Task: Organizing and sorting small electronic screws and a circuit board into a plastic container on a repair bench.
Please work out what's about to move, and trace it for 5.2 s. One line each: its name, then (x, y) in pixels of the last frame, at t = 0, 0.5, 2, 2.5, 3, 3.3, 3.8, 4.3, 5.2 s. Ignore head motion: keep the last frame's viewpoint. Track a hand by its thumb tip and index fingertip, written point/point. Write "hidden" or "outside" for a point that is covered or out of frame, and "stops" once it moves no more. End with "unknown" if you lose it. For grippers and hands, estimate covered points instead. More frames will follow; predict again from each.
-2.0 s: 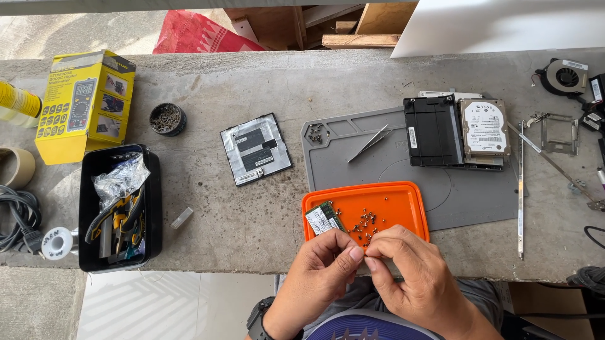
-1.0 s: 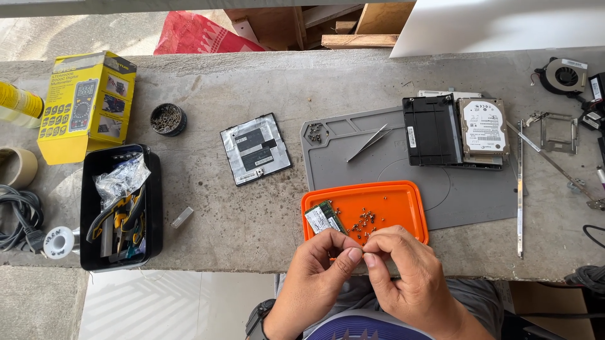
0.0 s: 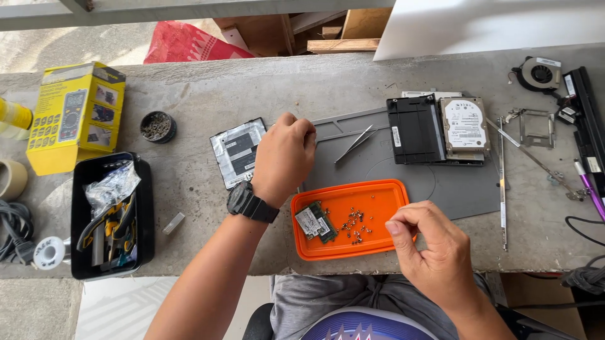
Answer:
small metal screw: hidden hidden hidden hidden hidden (348, 222) (330, 209) (331, 201) (292, 216)
left hand: (311, 133)/(310, 138) (301, 174)/(302, 174) (284, 218)/(277, 213) (285, 219)/(280, 214) (284, 219)/(280, 215) (287, 220)/(286, 219) (326, 211)/(330, 221) (324, 204)/(328, 215) (287, 221)/(286, 226)
right hand: (393, 223)/(395, 227) (402, 218)/(398, 212) (365, 229)/(355, 222) (366, 226)/(353, 222) (352, 225)/(351, 225) (352, 221)/(352, 223) (337, 210)/(331, 209) (352, 211)/(337, 197) (336, 213)/(333, 211)

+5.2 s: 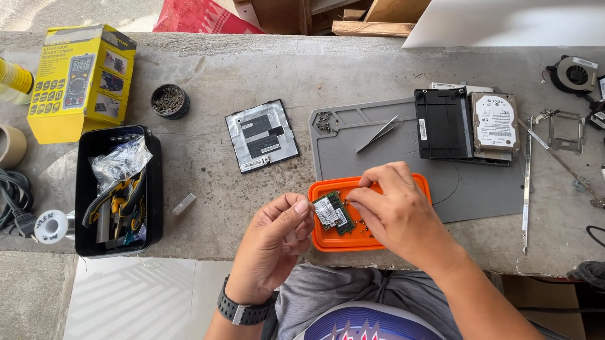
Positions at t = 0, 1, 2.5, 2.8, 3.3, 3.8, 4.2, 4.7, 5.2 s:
small metal screw: (311, 202) (333, 223) (356, 235) (359, 235) (361, 238) (356, 234) (360, 237) stops
left hand: (305, 206)/(304, 212) (326, 228)/(330, 228) (352, 237)/(351, 234) (357, 239)/(357, 234) (361, 240)/(358, 238) (353, 236)/(352, 232) (359, 238)/(356, 239) (358, 235)/(360, 235) (357, 234)/(363, 235)
right hand: (356, 202)/(353, 200) (372, 213)/(369, 217) (366, 234)/(363, 237) (371, 232)/(365, 235) (371, 230)/(367, 242) (375, 227)/(368, 220) (372, 232)/(368, 240) (372, 233)/(367, 233) (372, 233)/(368, 242)

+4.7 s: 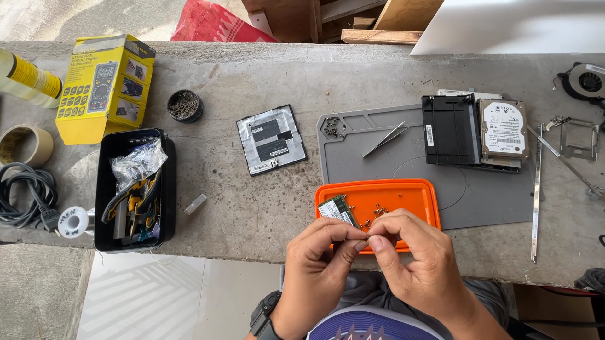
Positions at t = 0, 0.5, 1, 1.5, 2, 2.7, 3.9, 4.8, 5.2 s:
small metal screw: (367, 238) (369, 239) (378, 231) hidden hidden hidden hidden hidden hidden
left hand: (363, 239)/(365, 238) (362, 237)/(368, 239) (362, 222)/(368, 224) (332, 124)/(331, 127) (324, 185)/(327, 181) (319, 220)/(322, 214) (342, 235)/(343, 226) (351, 232)/(353, 233) (368, 235)/(368, 236)
right hand: (376, 236)/(372, 237) (376, 237)/(372, 246) (388, 229)/(389, 252) (424, 211)/(422, 220) (395, 211)/(394, 208) (398, 211)/(395, 211) (392, 217)/(391, 215) (401, 226)/(400, 223) (415, 231)/(414, 230)

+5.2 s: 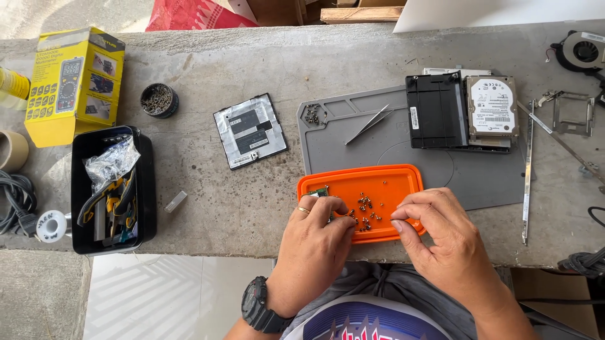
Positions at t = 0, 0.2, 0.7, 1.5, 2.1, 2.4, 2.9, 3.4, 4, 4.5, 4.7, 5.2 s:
small metal screw: (356, 223) (357, 223) (359, 218) (370, 224) (373, 224) (374, 226) (377, 230) (383, 230) (377, 225) (375, 219) (375, 218) (367, 216)
left hand: (351, 225)/(352, 226) (353, 222)/(352, 226) (352, 218)/(356, 222) (362, 218)/(368, 224) (365, 220)/(368, 229) (365, 223)/(368, 231) (368, 225)/(370, 237) (378, 228)/(375, 241) (369, 223)/(368, 235) (365, 215)/(365, 227) stops
right hand: (397, 219)/(397, 218) (400, 220)/(400, 219) (393, 226)/(388, 223) (379, 227)/(378, 223) (381, 231)/(381, 227) (382, 233)/(381, 229) (385, 234)/(385, 233) (391, 229)/(393, 241) (387, 226)/(385, 229) (385, 223)/(385, 217) (382, 219)/(384, 223) (374, 217)/(384, 231)

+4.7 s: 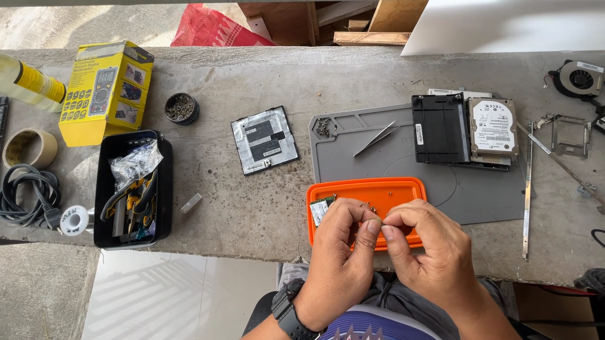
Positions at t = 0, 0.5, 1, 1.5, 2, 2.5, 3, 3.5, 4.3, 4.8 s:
small metal screw: (382, 223) (374, 221) (375, 215) (380, 208) hidden hidden hidden hidden hidden hidden
left hand: (373, 221)/(372, 232) (370, 221)/(369, 232) (366, 212)/(366, 224) (371, 205)/(369, 216) (321, 128)/(318, 134) (339, 133)/(337, 118) (332, 126)/(331, 129) (320, 166)/(322, 157) (310, 217)/(310, 212) (312, 218)/(313, 213)
right hand: (388, 224)/(390, 228) (382, 222)/(390, 236) (384, 216)/(383, 218) (390, 209)/(389, 212) (404, 206)/(399, 203) (420, 205)/(415, 203) (427, 207)/(421, 205) (401, 217)/(397, 212) (392, 212)/(384, 204) (393, 208)/(386, 202)

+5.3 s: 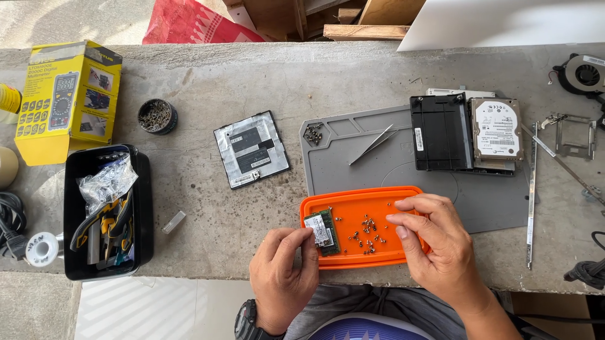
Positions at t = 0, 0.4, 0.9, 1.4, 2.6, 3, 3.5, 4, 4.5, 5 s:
small metal screw: hidden hidden hidden hidden hidden hidden (371, 248) (388, 240) (391, 226) (375, 224)
left hand: (309, 236)/(309, 232) (309, 236)/(310, 233) (309, 236)/(310, 233) (310, 237)/(311, 233) (312, 239)/(313, 234) (312, 239)/(313, 235) (313, 239)/(313, 235) (328, 244)/(330, 239) (386, 222)/(382, 238) (370, 220)/(366, 236)
right hand: (401, 225)/(390, 218) (411, 235)/(393, 236) (408, 237)/(373, 243) (408, 236)/(376, 236) (399, 231)/(365, 226) (386, 251)/(385, 245) (376, 251)/(376, 246) (395, 241)/(393, 239) (399, 230)/(396, 228) (383, 230)/(380, 226)

